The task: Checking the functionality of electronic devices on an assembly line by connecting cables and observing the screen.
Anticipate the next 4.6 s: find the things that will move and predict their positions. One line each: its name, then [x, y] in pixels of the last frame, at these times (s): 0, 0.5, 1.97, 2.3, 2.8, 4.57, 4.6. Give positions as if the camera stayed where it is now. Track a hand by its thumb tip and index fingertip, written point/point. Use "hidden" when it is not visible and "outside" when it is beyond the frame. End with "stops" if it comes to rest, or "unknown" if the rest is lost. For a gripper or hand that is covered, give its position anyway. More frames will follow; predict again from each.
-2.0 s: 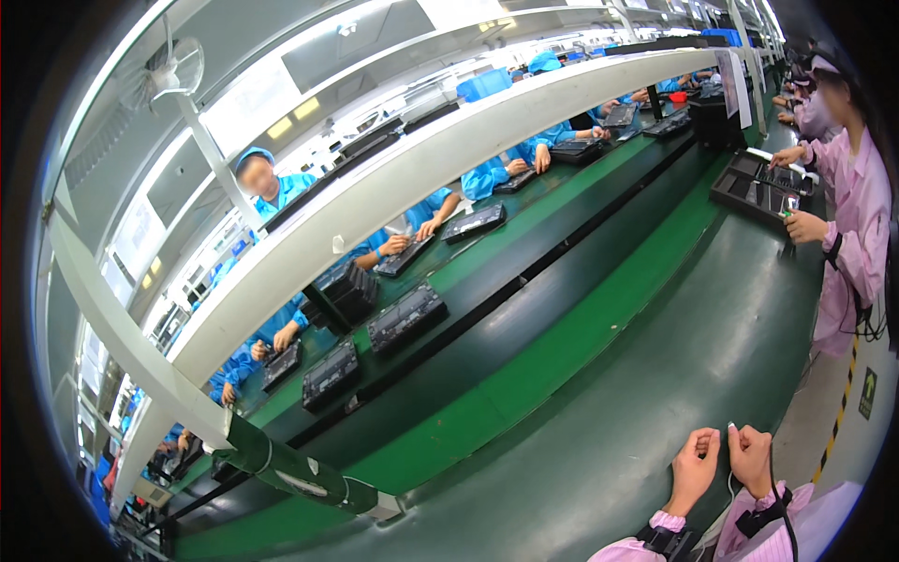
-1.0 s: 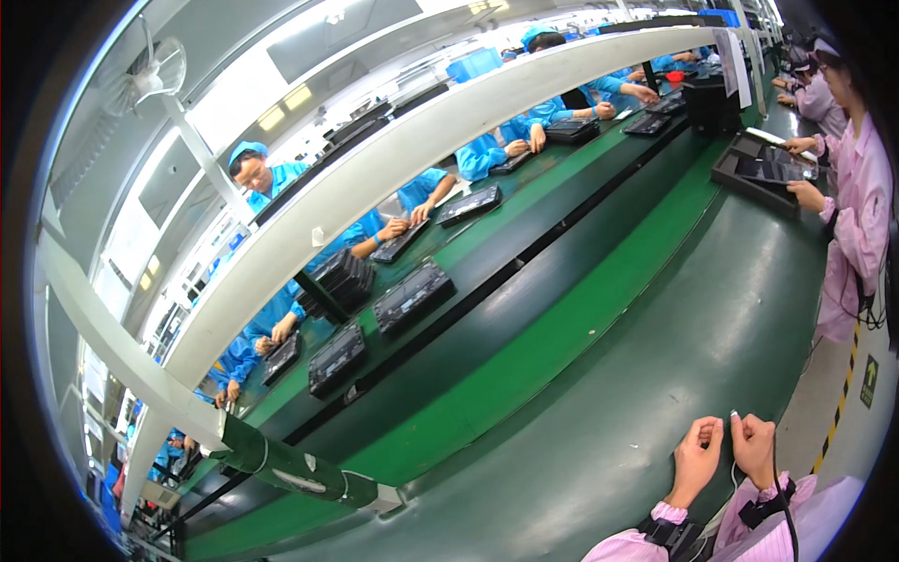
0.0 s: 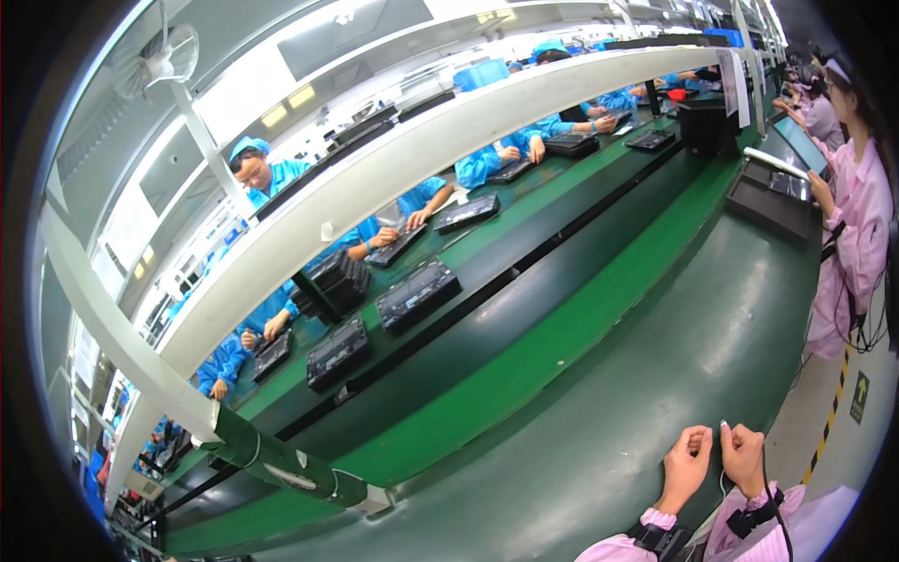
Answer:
left hand: [708, 432]/[705, 429] [709, 431]/[705, 429] [707, 432]/[703, 430] [700, 434]/[697, 431] [686, 428]/[683, 428] [710, 443]/[709, 455] [714, 440]/[713, 454]
right hand: [726, 428]/[733, 446] [729, 426]/[735, 445] [726, 427]/[733, 447] [725, 427]/[730, 445] [714, 434]/[720, 450] [739, 423]/[747, 444] [744, 413]/[750, 436]

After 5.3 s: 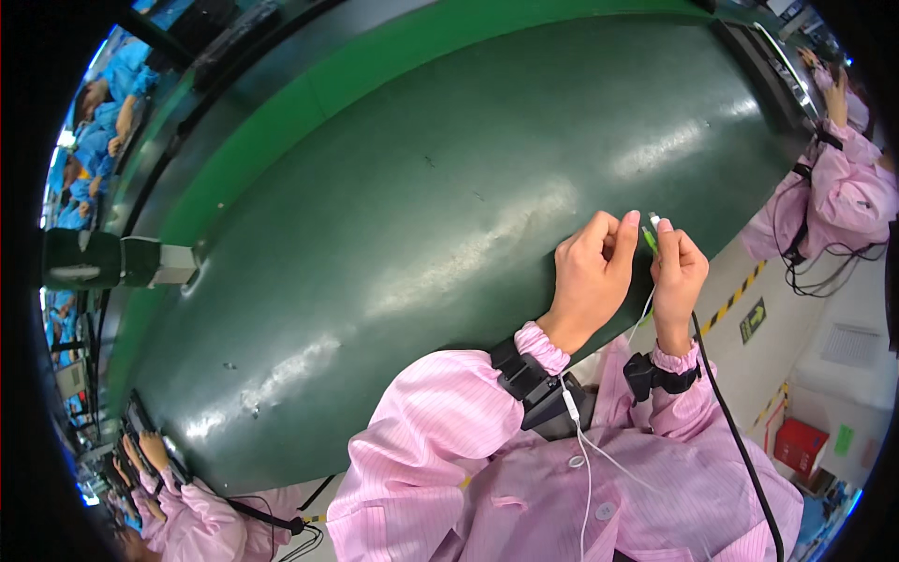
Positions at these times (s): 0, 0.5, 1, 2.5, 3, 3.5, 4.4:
short green cable: [650, 239] hidden hidden hidden hidden [631, 240] [631, 237]
white earphone cable: [656, 222] [646, 230] [638, 224] stops
left hand: [633, 218]/[619, 243] [632, 243]/[617, 259] [628, 283]/[606, 288] stops
right hand: [664, 223]/[657, 259] [650, 229]/[651, 264] [641, 224]/[642, 259] stops

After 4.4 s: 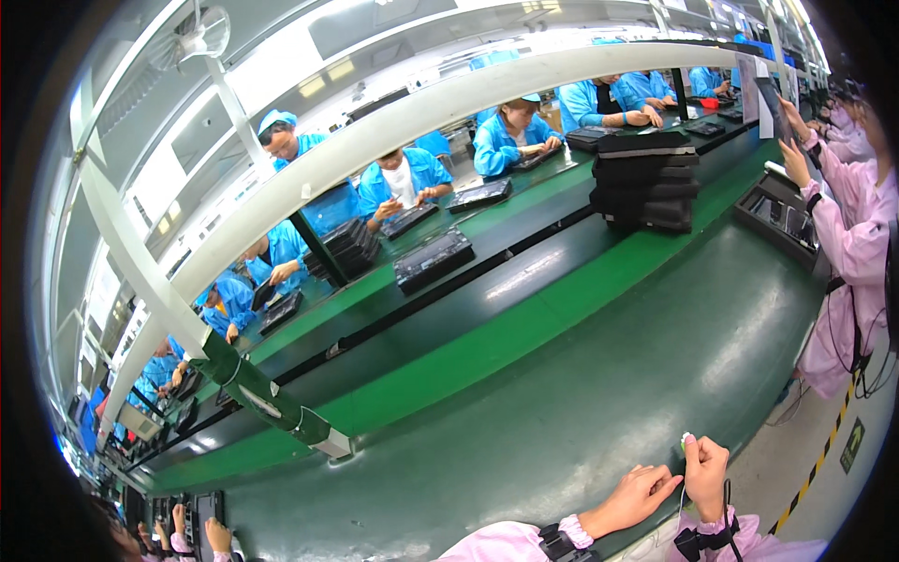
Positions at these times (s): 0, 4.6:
left hand: [677, 481]/[662, 485] outside

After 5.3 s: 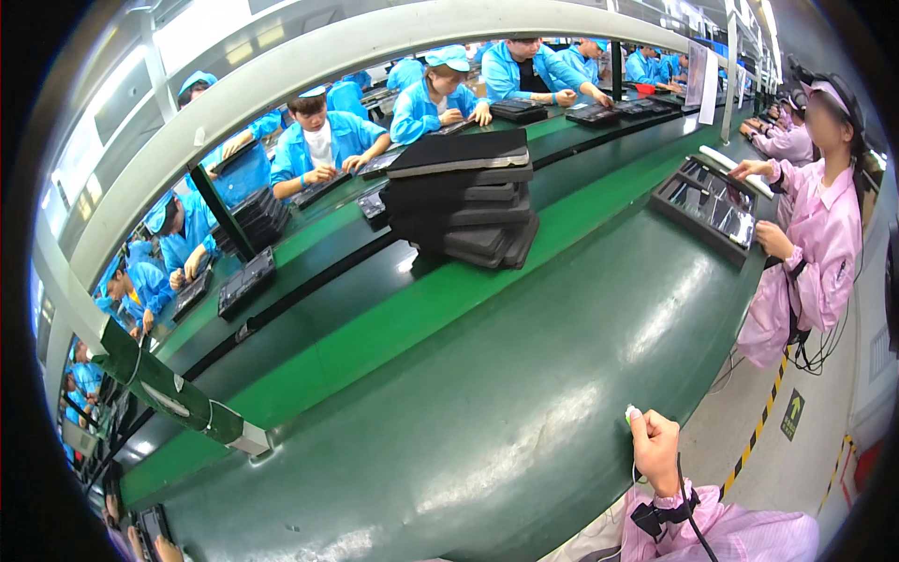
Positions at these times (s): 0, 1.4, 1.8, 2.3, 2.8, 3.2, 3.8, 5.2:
black foam tray: [707, 207] [634, 281] [593, 363] [539, 426] stops
tablet with protective film: [698, 218] [632, 305] [561, 406] [522, 444] [522, 444] [522, 444] [522, 444] [495, 475]
tablet with protective film: [719, 187] [671, 239] [641, 319] [616, 380] [603, 381] [607, 383] [613, 399] [613, 399]
short green cable: [629, 419] [721, 419] [723, 410] [689, 366] [674, 375] [672, 371] [715, 419] [545, 555]
white earphone cable: [632, 412] [751, 398] [751, 390] [698, 376] [676, 380] [686, 371] [738, 400] [564, 534]
left hand: outside/[291, 550] [585, 340]/[532, 320] [474, 440]/[431, 400] [528, 448]/[502, 420] [593, 368]/[532, 393] [562, 344]/[535, 397] [432, 378]/[417, 382] [420, 419]/[403, 399]
right hand: [633, 413]/[641, 439] [734, 407]/[738, 421] [731, 403]/[735, 418] [695, 385]/[698, 387] [678, 389]/[682, 388] [680, 377]/[690, 389] [713, 428]/[723, 433] outside/[569, 560]

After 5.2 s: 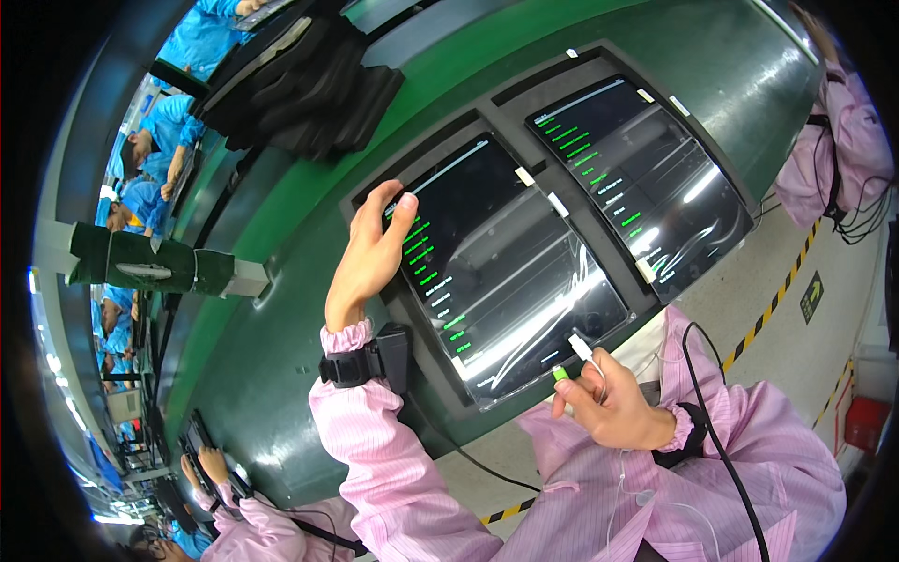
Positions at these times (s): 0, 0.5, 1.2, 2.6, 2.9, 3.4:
tablet with protective film: [503, 267] [504, 265] [498, 274] [538, 282] stops
tablet with protective film: [641, 183] [641, 183] [641, 183] [647, 191] [642, 187] [666, 169]
short green cable: [560, 377] [561, 373] [577, 400] stops
white earphone cable: [583, 350] [583, 346] [727, 286] [717, 280] stops
left hand: [410, 201]/[394, 186] [445, 247]/[393, 184] [410, 201]/[376, 164] [597, 184]/[535, 101] [593, 172]/[533, 93] [618, 286]/[631, 213]
right hand: [561, 388]/[587, 387] [561, 384]/[589, 384] [720, 299]/[698, 310] [721, 282]/[711, 286] [709, 416]/[692, 412] [693, 389]/[674, 380]

